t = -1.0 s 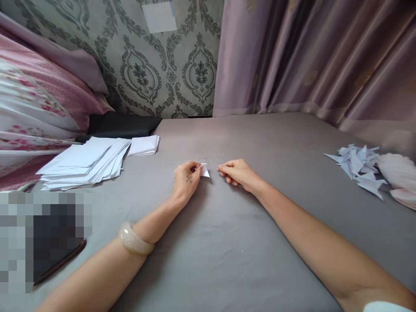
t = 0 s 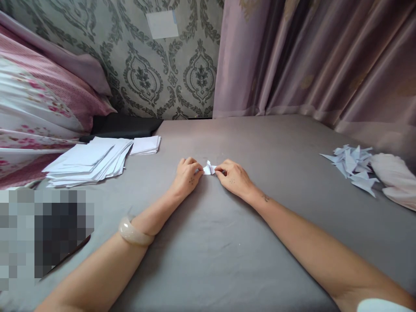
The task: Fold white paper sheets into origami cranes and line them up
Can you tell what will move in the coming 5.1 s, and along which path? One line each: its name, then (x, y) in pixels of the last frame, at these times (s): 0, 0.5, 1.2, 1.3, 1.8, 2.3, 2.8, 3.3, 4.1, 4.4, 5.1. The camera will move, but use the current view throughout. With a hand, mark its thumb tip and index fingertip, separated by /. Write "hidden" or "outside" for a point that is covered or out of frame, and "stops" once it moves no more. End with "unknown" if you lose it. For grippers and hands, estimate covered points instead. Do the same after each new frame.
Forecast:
white origami crane: (209, 169) (209, 169) (210, 166) (209, 166) (207, 169) (205, 169) (252, 135) (265, 130) (271, 132) stops
left hand: (202, 171)/(203, 171) (199, 183)/(208, 181) (200, 178)/(212, 175) (199, 177)/(212, 175) (194, 172)/(205, 172) (192, 170)/(202, 169) (192, 169)/(199, 170) (195, 168)/(199, 171) (193, 166)/(198, 168) (190, 166)/(190, 162) (192, 158)/(189, 164)
right hand: (218, 171)/(214, 172) (218, 177)/(210, 177) (217, 181)/(209, 176) (217, 180)/(208, 176) (218, 174)/(211, 174) (207, 169)/(211, 168) (256, 136)/(256, 138) (269, 131)/(267, 133) (265, 147)/(264, 146) (242, 173)/(241, 167) (257, 156)/(252, 158)

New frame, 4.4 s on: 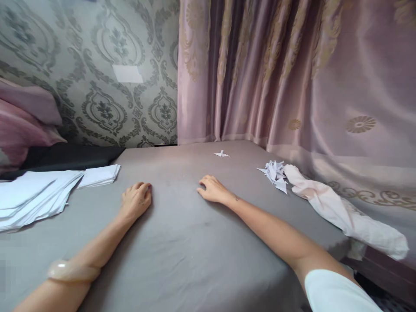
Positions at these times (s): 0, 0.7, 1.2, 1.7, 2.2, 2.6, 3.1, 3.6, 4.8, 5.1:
white square paper sheet: hidden hidden hidden hidden hidden hidden (105, 172) (106, 172) (166, 196) (168, 198)
left hand: (149, 190)/(150, 186) (152, 182)/(149, 188) (150, 182)/(149, 186) (150, 182)/(149, 186) (149, 182)/(150, 185) (113, 179)/(119, 176) (102, 177)/(101, 166) (103, 178)/(101, 167) (164, 197)/(165, 198) (163, 195)/(163, 188)
right hand: (198, 189)/(198, 185) (212, 174)/(208, 176) (220, 153)/(222, 155) (221, 153)/(223, 155) (193, 184)/(197, 176) (185, 192)/(188, 184) (186, 191)/(189, 183) (186, 191)/(188, 183) (186, 194)/(183, 176) (185, 197)/(183, 202)

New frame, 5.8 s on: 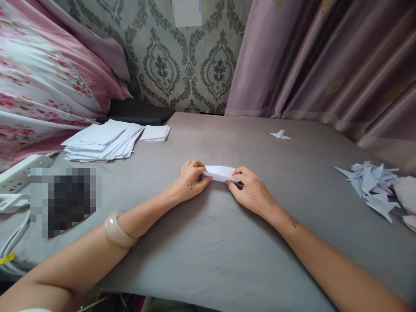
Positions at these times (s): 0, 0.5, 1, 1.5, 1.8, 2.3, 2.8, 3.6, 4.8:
left hand: (211, 176)/(207, 179) (209, 173)/(203, 178) (217, 182)/(222, 176) (216, 161)/(217, 166) (217, 168)/(214, 170) (215, 180)/(214, 181) (213, 176)/(213, 175) (218, 185)/(218, 179) (217, 176)/(215, 180)
right hand: (230, 182)/(230, 186) (230, 175)/(237, 183) (238, 180)/(226, 177) (243, 175)/(240, 156) (228, 182)/(219, 174) (225, 175)/(225, 179) (226, 175)/(230, 178) (225, 175)/(221, 175) (224, 179)/(223, 167)

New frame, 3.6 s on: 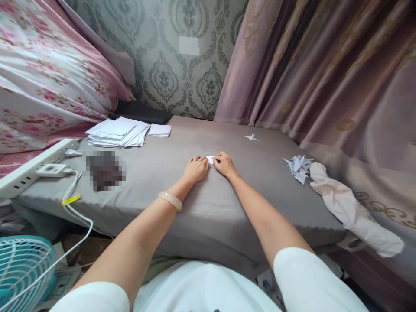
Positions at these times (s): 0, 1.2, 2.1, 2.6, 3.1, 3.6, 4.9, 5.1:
left hand: (210, 164)/(209, 162) (209, 160)/(207, 163) (205, 158)/(204, 162) (202, 159)/(201, 161) (202, 159)/(200, 161) (198, 159)/(197, 159) (202, 161)/(203, 160) (205, 157)/(208, 158)
right hand: (214, 159)/(211, 160) (214, 162)/(213, 155) (213, 159)/(210, 159) (212, 158)/(211, 161) (212, 159)/(214, 161) (213, 159)/(212, 159) (220, 159)/(217, 163) (220, 153)/(219, 155)

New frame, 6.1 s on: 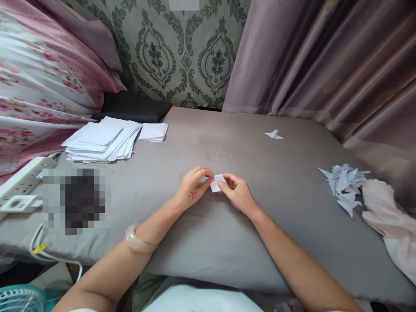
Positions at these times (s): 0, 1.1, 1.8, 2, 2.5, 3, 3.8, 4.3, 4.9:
white square paper sheet: (217, 183) (218, 182) (220, 187) (220, 180) (210, 177) (215, 177) (213, 174) (209, 179) (210, 169)
left hand: (212, 178)/(214, 179) (213, 180)/(214, 181) (212, 184)/(219, 184) (210, 174)/(211, 173) (210, 172)/(205, 166) (212, 174)/(210, 168) (211, 171)/(210, 167) (217, 177)/(213, 171) (200, 171)/(196, 162)
right hand: (218, 183)/(217, 178) (219, 180)/(217, 177) (219, 180)/(216, 178) (221, 179)/(219, 174) (219, 186)/(210, 175) (216, 184)/(214, 174) (217, 183)/(215, 172) (214, 186)/(215, 173) (229, 173)/(226, 161)

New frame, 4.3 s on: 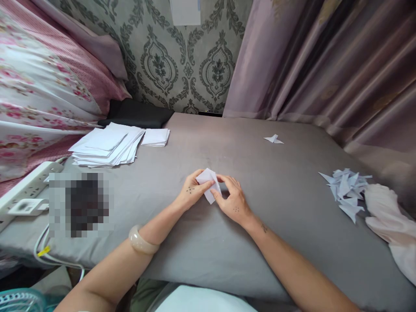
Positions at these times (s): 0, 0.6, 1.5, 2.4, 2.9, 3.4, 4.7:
white square paper sheet: (209, 183) (211, 173) (208, 172) (211, 171) (212, 171) (209, 170) (213, 171)
left hand: (217, 181)/(213, 176) (201, 175)/(197, 166) (202, 185)/(212, 181) (207, 177)/(209, 171) (207, 177)/(207, 164) (203, 179)/(201, 177) (206, 184)/(213, 184)
right hand: (214, 190)/(215, 177) (229, 177)/(226, 165) (217, 188)/(213, 178) (221, 181)/(220, 184) (225, 181)/(223, 180) (220, 188)/(210, 184) (232, 191)/(220, 188)

